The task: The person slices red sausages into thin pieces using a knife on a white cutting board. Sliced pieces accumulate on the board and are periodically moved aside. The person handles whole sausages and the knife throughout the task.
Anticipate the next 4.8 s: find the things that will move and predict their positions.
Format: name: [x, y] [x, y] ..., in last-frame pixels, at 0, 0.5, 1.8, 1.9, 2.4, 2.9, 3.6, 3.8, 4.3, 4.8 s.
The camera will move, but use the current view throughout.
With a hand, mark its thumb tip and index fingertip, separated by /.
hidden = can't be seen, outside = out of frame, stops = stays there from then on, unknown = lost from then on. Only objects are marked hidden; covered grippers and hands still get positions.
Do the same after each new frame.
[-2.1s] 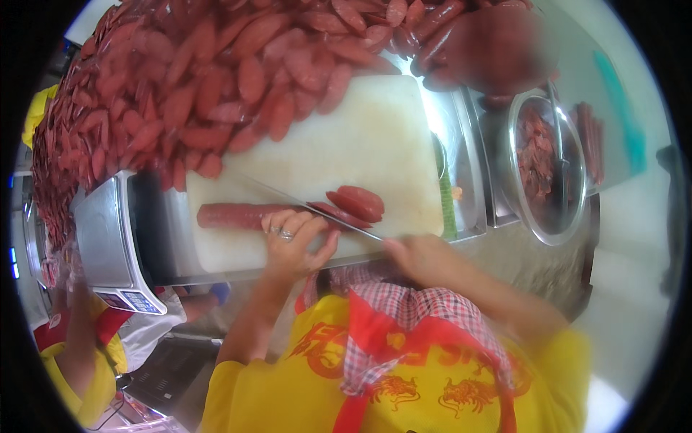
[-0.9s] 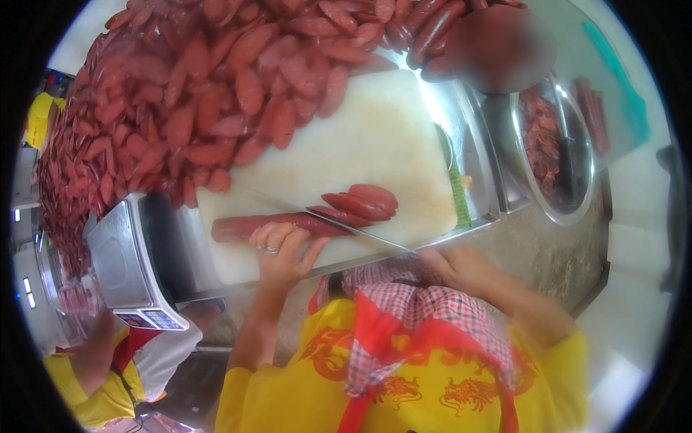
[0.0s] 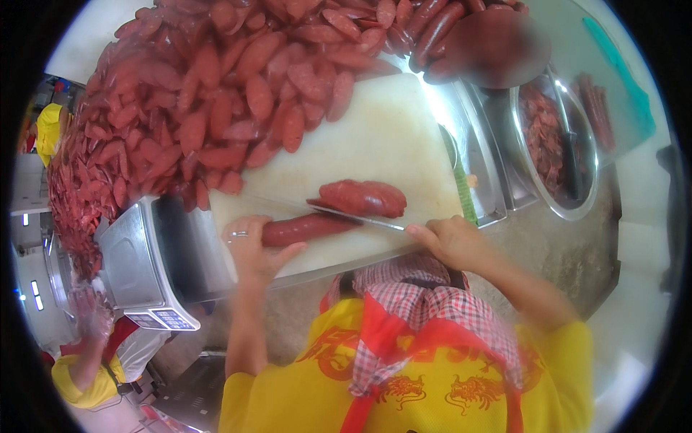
long kitchen knife: [344, 214] [376, 213] [407, 222] [409, 238] [365, 218] [401, 234] [368, 222] [401, 233] [297, 214] [392, 242]
red sausage: [292, 229] [314, 220] [322, 219] [323, 221] [315, 224] [315, 222] [312, 225] [313, 227] [301, 230] [322, 232]
bunch of sausage slices: [362, 199] [377, 187] [384, 91] stops
left hand: [306, 246]/[272, 218] [351, 229]/[323, 207] [359, 230]/[343, 220] [357, 234]/[348, 225] [359, 231]/[349, 222] [344, 232]/[332, 226] [329, 238]/[314, 231] [329, 240]/[315, 231] [326, 239]/[314, 232] [343, 244]/[328, 235]
right hand: [410, 226]/[434, 244] [452, 237]/[463, 254] [482, 253]/[494, 264] [484, 262]/[496, 271] [425, 237]/[442, 250] [476, 259]/[491, 274] [436, 230]/[448, 248] [480, 261]/[492, 274] [347, 239]/[367, 237] [479, 265]/[499, 276]

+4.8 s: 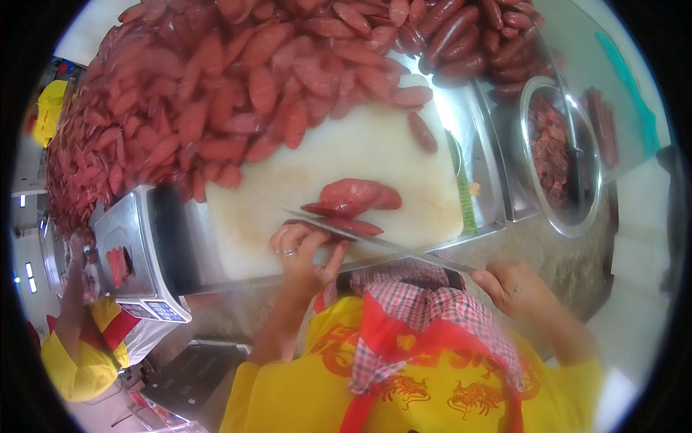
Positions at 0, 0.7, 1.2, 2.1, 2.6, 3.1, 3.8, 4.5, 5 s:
long kitchen knife: [389, 246] [340, 223] [365, 245] [362, 250] [369, 241] [361, 254] [442, 215] [394, 63] [495, 98]
red sausage: [319, 232] [320, 232] [311, 234] [310, 234] [304, 235] [303, 238] [302, 230] hidden hidden
bunch of sausage slices: [393, 91] [393, 91] [393, 91] [393, 91] [393, 91] [393, 91] [393, 91] [399, 98] [402, 102]
bunch of sausage slices: [355, 199] [355, 199] [355, 199] [355, 199] [355, 199] [355, 199] [355, 199] outside hidden
left hand: [339, 245]/[326, 235] [329, 244]/[321, 238] [329, 245]/[319, 236] [319, 248]/[310, 239] [310, 249]/[302, 242] [309, 248]/[302, 242] [316, 240]/[281, 232] outside [434, 150]/[443, 139]
right hand: [475, 276]/[494, 286] [404, 234]/[428, 252] [437, 265]/[458, 273] [435, 269]/[461, 279] [432, 247]/[454, 269] [437, 271]/[461, 278] [498, 242]/[503, 282] [416, 52]/[425, 119] [527, 160]/[498, 203]

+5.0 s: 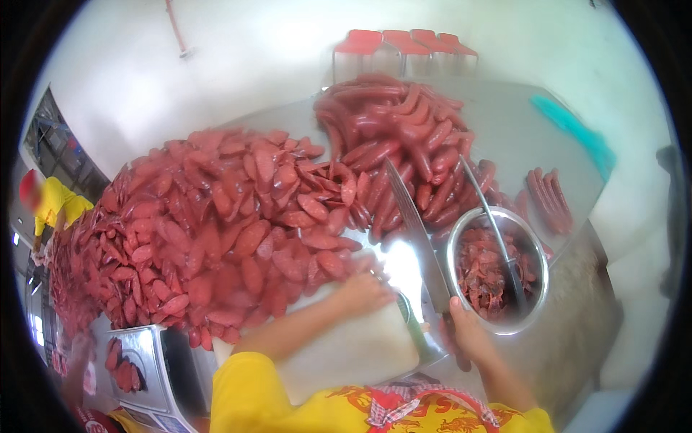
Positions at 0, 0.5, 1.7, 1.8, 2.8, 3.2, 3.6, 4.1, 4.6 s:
long kitchen knife: [425, 254] [414, 281] [411, 272] [407, 275] [383, 373] [311, 358] [382, 375] [311, 359] [370, 378]
red sausage: hidden hidden [321, 206] [321, 235] [313, 371] [309, 371] stops
bunch of sausage slices: [362, 265] [326, 198] hidden hidden hidden hidden hidden hidden hidden
left hand: [391, 301]/[399, 289] [343, 221]/[340, 205] [319, 200]/[319, 206] [322, 237]/[316, 237] [341, 379]/[334, 376] [341, 375]/[333, 373] [338, 375]/[332, 372] [337, 375]/[330, 373] [331, 378]/[322, 374]
right hand: [456, 295]/[443, 332] [442, 325]/[431, 358] [440, 348]/[427, 360] [440, 350]/[428, 359] [446, 371]/[471, 369] [358, 362]/[384, 366] [454, 374]/[474, 378] [360, 368]/[383, 372] [429, 379]/[454, 385]

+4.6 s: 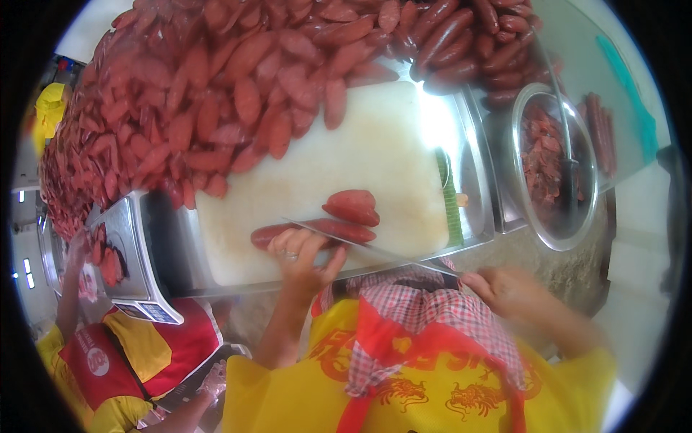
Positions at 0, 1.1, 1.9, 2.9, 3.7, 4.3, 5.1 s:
long kitchen knife: [384, 254] [300, 227] [312, 240] [272, 234] [339, 266] [404, 261] [376, 95]
red sausage: [307, 233] [289, 236] [285, 237] [279, 241] [274, 243] [272, 244] hidden
bunch of sausage slices: [351, 207] [351, 207] [351, 207] [351, 207] [351, 207] [351, 207] [275, 21]
left hand: [335, 246]/[325, 239] [323, 246]/[314, 240] [308, 250]/[298, 243] [292, 254]/[281, 243] [280, 254]/[271, 246] [279, 252]/[254, 243] [271, 11]/[235, 4]
right hand: [459, 274]/[477, 290] [353, 253]/[377, 256] [374, 266]/[385, 263] [335, 261]/[333, 252] [400, 283]/[427, 297] [467, 258]/[484, 291] [421, 112]/[428, 182]

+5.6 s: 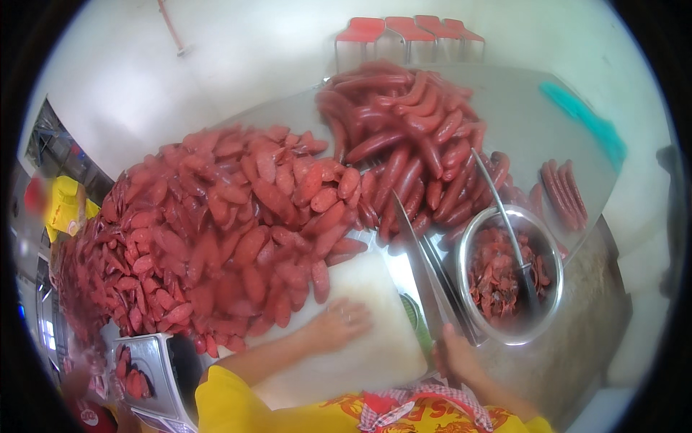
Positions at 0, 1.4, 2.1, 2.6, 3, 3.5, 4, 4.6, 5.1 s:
long kitchen knife: [424, 279] [429, 268] [386, 327] [385, 334] [366, 357] [386, 389] [348, 377] [394, 359] [402, 378]
long red sausage: hidden [275, 134] [313, 370] [305, 361] [311, 387] [314, 388] [315, 387] [313, 372] [309, 373]
left hand: [355, 333]/[367, 315] [274, 176]/[273, 165] [311, 383]/[302, 360] [350, 364]/[321, 355] [346, 393]/[322, 378] [360, 396]/[356, 396] [359, 396]/[352, 393] [343, 378]/[325, 365] [346, 379]/[345, 376]
right hand: [449, 323]/[436, 357] [454, 336]/[431, 365] [438, 358]/[442, 374] [434, 357]/[449, 365] [431, 376]/[441, 379] [449, 397]/[467, 396] [394, 387]/[415, 392] [446, 373]/[457, 379] [459, 383]/[478, 383]

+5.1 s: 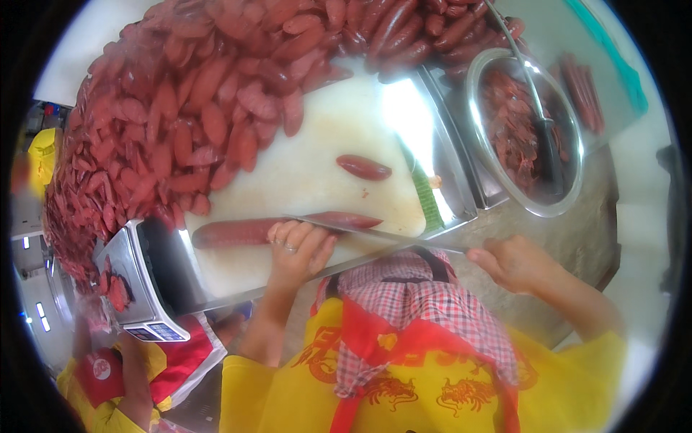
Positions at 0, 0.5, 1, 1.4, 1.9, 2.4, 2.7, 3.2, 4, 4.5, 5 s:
long kitchen knife: [395, 238] [344, 220] [318, 223] [369, 231] [295, 217] [364, 249] [302, 229] [329, 223] [393, 262] [312, 227] [360, 254]
long red sausage: [281, 231] [275, 229] [264, 231] [266, 229] [256, 230] [254, 231] [249, 232] [264, 235] [295, 248] [291, 249] [283, 249]
bunch of sausage slices: hidden [344, 207] [344, 207] [344, 207] [344, 207] [344, 207] [344, 207] [331, 202] [326, 205] stops
left hand: [327, 238]/[325, 232] [324, 238]/[316, 234] [326, 240]/[316, 235] [315, 243]/[302, 235] [315, 240]/[302, 233] [298, 242]/[283, 235] [300, 241]/[284, 233] [265, 252]/[227, 222] [319, 259]/[294, 247] stops
right hand: [467, 252]/[485, 260] [408, 231]/[430, 247] [376, 237]/[407, 250] [428, 243]/[451, 262] [351, 239]/[383, 252] [437, 276]/[457, 291] [355, 252]/[382, 260] [385, 231]/[415, 254] [468, 285]/[494, 288] [367, 235]/[399, 246] [426, 272]/[452, 279]

